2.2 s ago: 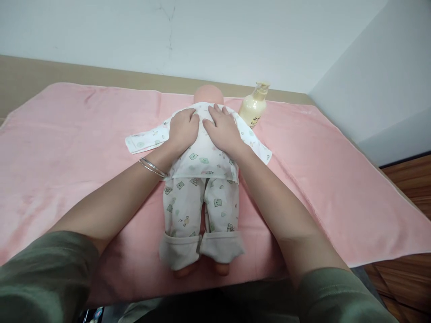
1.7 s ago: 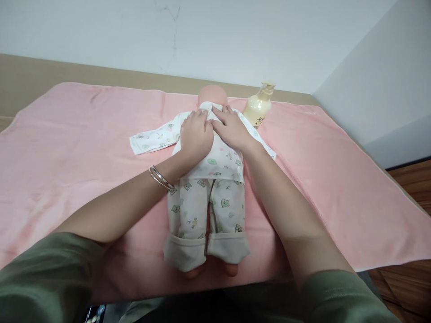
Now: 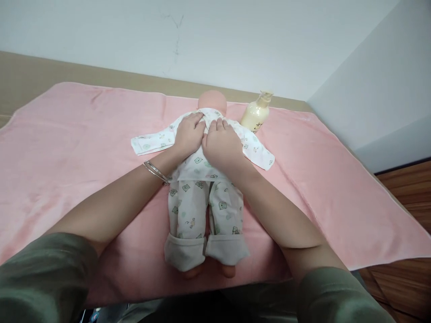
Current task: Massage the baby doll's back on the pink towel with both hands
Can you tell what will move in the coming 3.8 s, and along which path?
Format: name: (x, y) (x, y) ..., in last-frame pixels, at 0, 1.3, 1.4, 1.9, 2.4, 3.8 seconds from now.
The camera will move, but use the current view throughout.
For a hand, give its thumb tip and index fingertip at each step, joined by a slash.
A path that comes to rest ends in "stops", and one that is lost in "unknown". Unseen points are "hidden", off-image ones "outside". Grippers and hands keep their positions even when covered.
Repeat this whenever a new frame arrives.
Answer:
left hand: (201, 121)/(207, 115) (202, 122)/(206, 113) (202, 122)/(206, 114) (201, 123)/(205, 114) (202, 123)/(204, 115) (188, 144)/(178, 127)
right hand: (207, 133)/(214, 119) (211, 121)/(209, 110) (215, 116)/(212, 103) (213, 115)/(213, 100) (211, 126)/(217, 111) (230, 161)/(236, 147)

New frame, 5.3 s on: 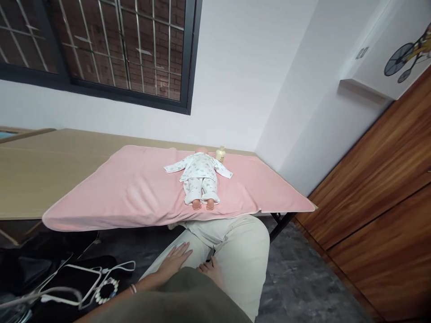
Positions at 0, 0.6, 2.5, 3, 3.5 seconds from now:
left hand: (182, 264)/(194, 254) (190, 264)/(194, 251) (224, 144)/(228, 145) (216, 134)/(219, 135) (212, 139)/(218, 144)

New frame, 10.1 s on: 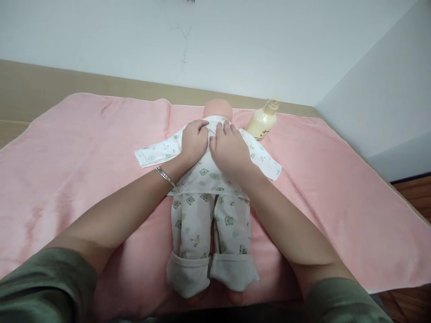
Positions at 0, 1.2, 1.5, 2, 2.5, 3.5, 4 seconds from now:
left hand: (203, 129)/(210, 123) (211, 133)/(211, 127) (212, 131)/(212, 124) (212, 128)/(215, 127) (214, 131)/(216, 133) (211, 130)/(211, 130) (212, 129)/(212, 125)
right hand: (212, 137)/(214, 123) (221, 133)/(224, 134) (221, 135)/(220, 142) (222, 137)/(221, 143) (223, 132)/(222, 136) (223, 135)/(221, 140) (220, 130)/(218, 133)

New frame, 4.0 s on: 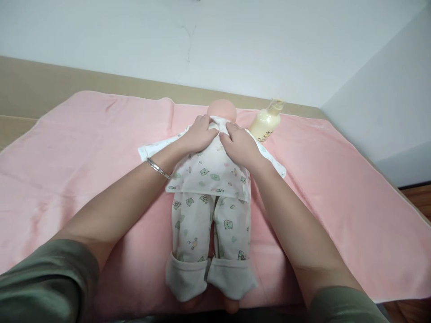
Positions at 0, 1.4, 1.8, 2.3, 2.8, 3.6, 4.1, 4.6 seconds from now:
right hand: (222, 131)/(220, 133) (225, 135)/(223, 134) (224, 129)/(223, 123) (225, 133)/(225, 120) (222, 140)/(221, 139) (221, 131)/(213, 119) (220, 135)/(214, 126) (225, 127)/(219, 120)

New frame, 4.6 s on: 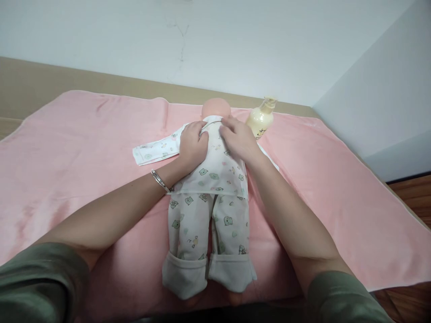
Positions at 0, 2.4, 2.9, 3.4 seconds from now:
yellow lotion pump bottle: (261, 119) (261, 119) (252, 127) (255, 126)
left hand: (203, 132)/(210, 126) (239, 59)/(240, 77) (238, 70)/(233, 86) (245, 59)/(244, 71)
right hand: (221, 125)/(215, 118) (254, 76)/(258, 72) (233, 90)/(231, 103) (250, 100)/(249, 109)

